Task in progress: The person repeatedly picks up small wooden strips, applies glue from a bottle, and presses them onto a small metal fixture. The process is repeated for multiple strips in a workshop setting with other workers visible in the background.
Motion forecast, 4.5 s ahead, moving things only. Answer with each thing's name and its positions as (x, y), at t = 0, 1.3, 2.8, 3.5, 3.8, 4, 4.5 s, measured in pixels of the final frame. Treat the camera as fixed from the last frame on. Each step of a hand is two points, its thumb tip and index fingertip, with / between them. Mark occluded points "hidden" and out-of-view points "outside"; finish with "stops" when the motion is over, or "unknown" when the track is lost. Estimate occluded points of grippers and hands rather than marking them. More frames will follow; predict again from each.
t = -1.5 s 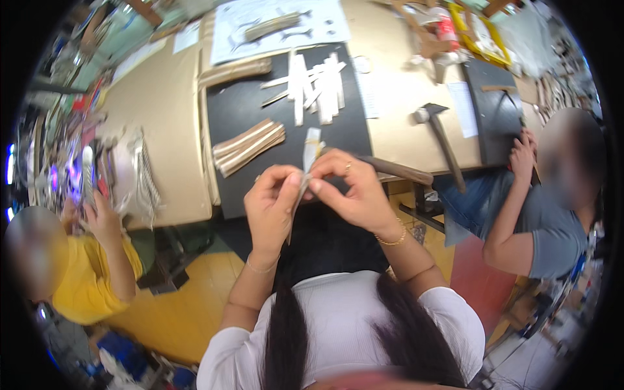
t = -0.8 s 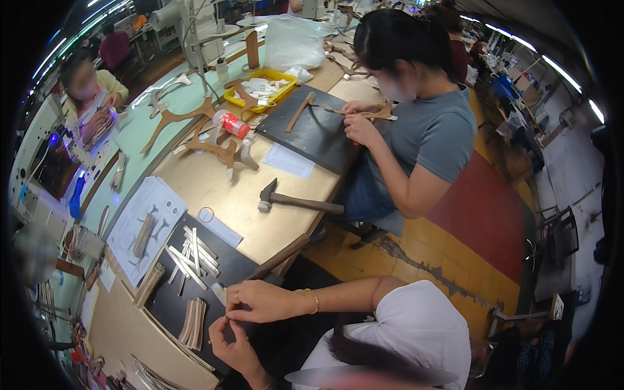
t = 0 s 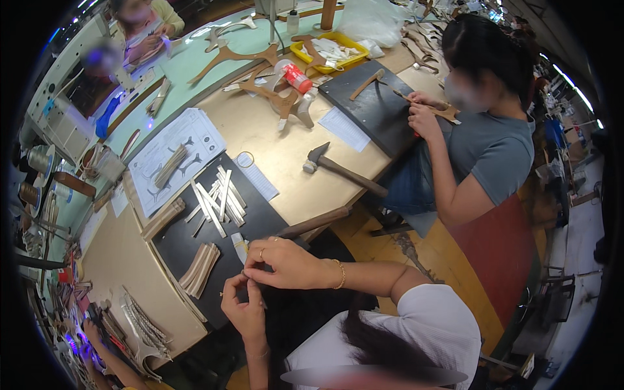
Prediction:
red-labelled plastic glue bottle: (294, 77) (303, 51) (241, 185) (242, 184) (243, 190) (243, 195) (237, 198)
narrow beige strip: (246, 276) (246, 281) (269, 291) stops
left hand: (249, 277)/(246, 275) (239, 261)/(239, 263) (254, 281)/(246, 261) (258, 280)/(248, 259) stops
right hand: (249, 275)/(254, 270) (300, 65)/(311, 61) (267, 146)/(234, 165) (268, 147)/(237, 160) (271, 182)/(247, 153) (265, 203)/(249, 156) (255, 216)/(246, 164)

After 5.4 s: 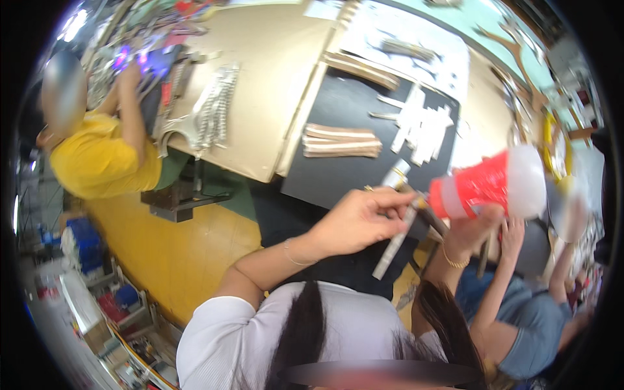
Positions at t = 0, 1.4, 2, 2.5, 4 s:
red-labelled plastic glue bottle: (485, 187) (504, 182) (499, 187) (515, 194) (546, 117)
narrow beige strip: (397, 240) (391, 244) (391, 247) (385, 245) (378, 212)
left hand: (403, 230)/(416, 197) (396, 230)/(406, 201) (399, 233)/(408, 205) (388, 230)/(397, 202) (381, 199)/(385, 181)
right hand: (495, 212)/(486, 156) (512, 199)/(494, 144) (503, 204)/(476, 142) (482, 182)/(453, 147) (547, 123)/(545, 108)

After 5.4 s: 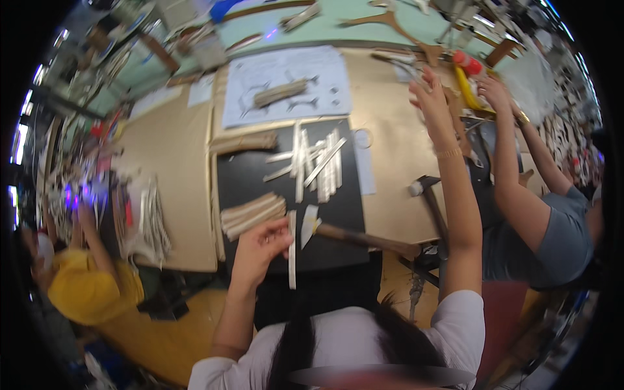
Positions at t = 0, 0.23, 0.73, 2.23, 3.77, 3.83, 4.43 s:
narrow beige strip: (293, 250) (259, 233) (231, 158) stops
wooden-handled hammer with white-wrapped head: (353, 237) (353, 237) (342, 223) (346, 218) (328, 227) stops
narrow beige strip: hidden hidden hidden (310, 231) (298, 243) (298, 243) (300, 238)
left hand: (290, 238)/(289, 220) (257, 215)/(255, 201) (261, 193)/(260, 184) (311, 234)/(314, 225) (314, 241)/(319, 228) (314, 241)/(319, 228) (321, 234)/(317, 226)
right hand: (409, 81)/(423, 69) (355, 205)/(354, 188) (332, 230)/(333, 213) (344, 225)/(346, 201) (340, 240)/(334, 214) stops

